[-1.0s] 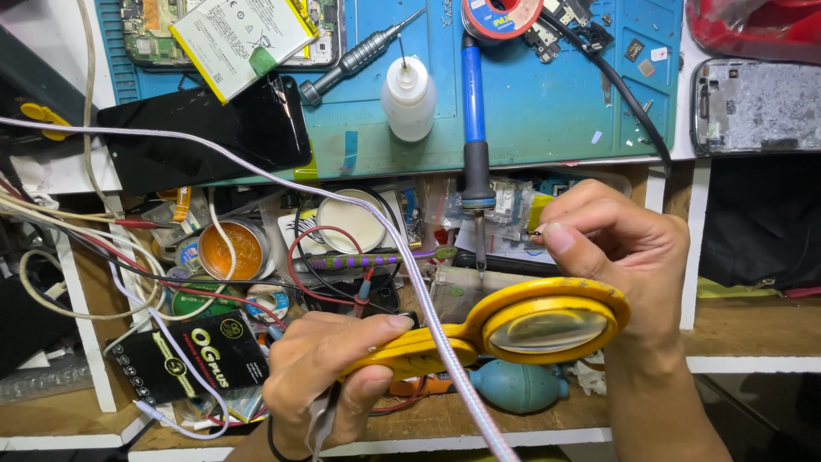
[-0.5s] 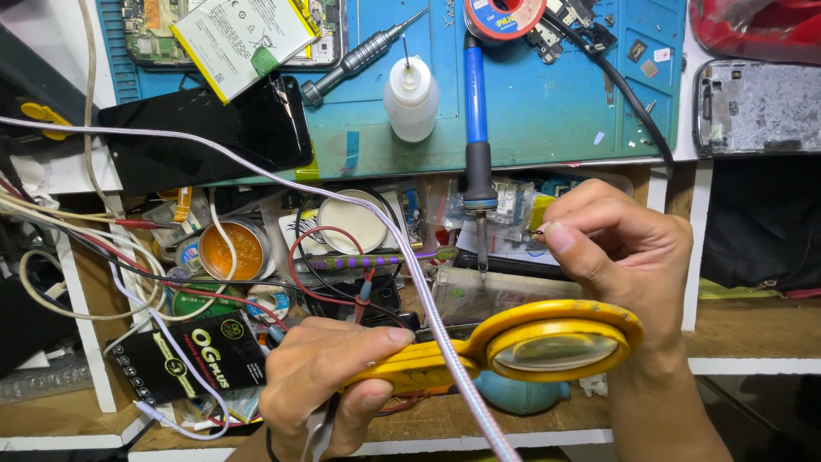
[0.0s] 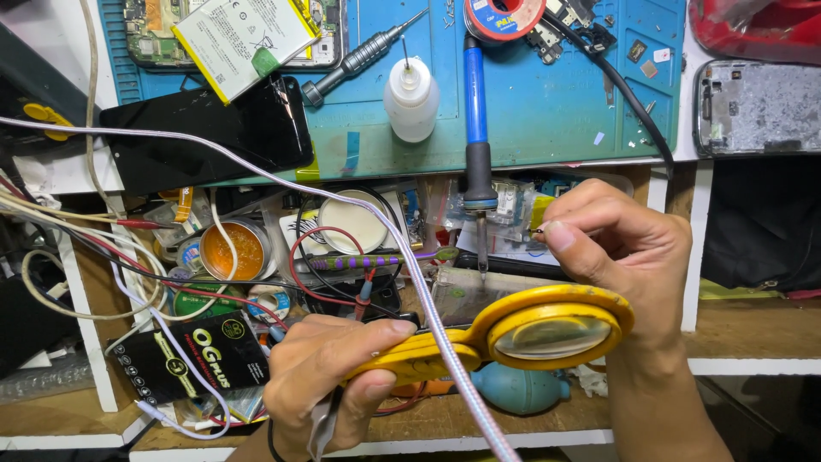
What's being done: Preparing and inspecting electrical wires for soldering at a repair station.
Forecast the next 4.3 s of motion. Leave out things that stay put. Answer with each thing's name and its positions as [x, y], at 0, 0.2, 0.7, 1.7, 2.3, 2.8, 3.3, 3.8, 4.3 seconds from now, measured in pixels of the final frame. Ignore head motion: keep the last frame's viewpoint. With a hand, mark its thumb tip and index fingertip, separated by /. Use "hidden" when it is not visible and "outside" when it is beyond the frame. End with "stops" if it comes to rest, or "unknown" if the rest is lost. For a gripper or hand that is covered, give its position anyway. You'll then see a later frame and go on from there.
yellow folding magnifying glass: [494, 339] [494, 339] [493, 339] [494, 341] [459, 408] [386, 397] stops
tiny electronic component: [538, 231] [538, 230] [537, 229] [538, 229] [540, 213] [522, 242] [511, 248] [500, 249] [499, 254]
metal tweezers: [322, 425] [322, 425] [321, 425] [320, 427] [363, 443] [415, 375] [478, 292] [456, 289] [457, 286]
left hand: [381, 379]/[400, 328] [381, 378]/[400, 329] [377, 380]/[399, 326] [377, 378]/[400, 327] [394, 405]/[421, 383] [346, 405]/[319, 345] [447, 309]/[473, 279] [429, 294]/[460, 279] [430, 293]/[458, 276]
right hand: [550, 226]/[550, 243] [551, 228]/[549, 241] [549, 224]/[549, 241] [551, 223]/[551, 242] [553, 210]/[556, 231] [529, 236]/[539, 259] [522, 241]/[519, 257] [508, 240]/[510, 260] [507, 247]/[508, 264]

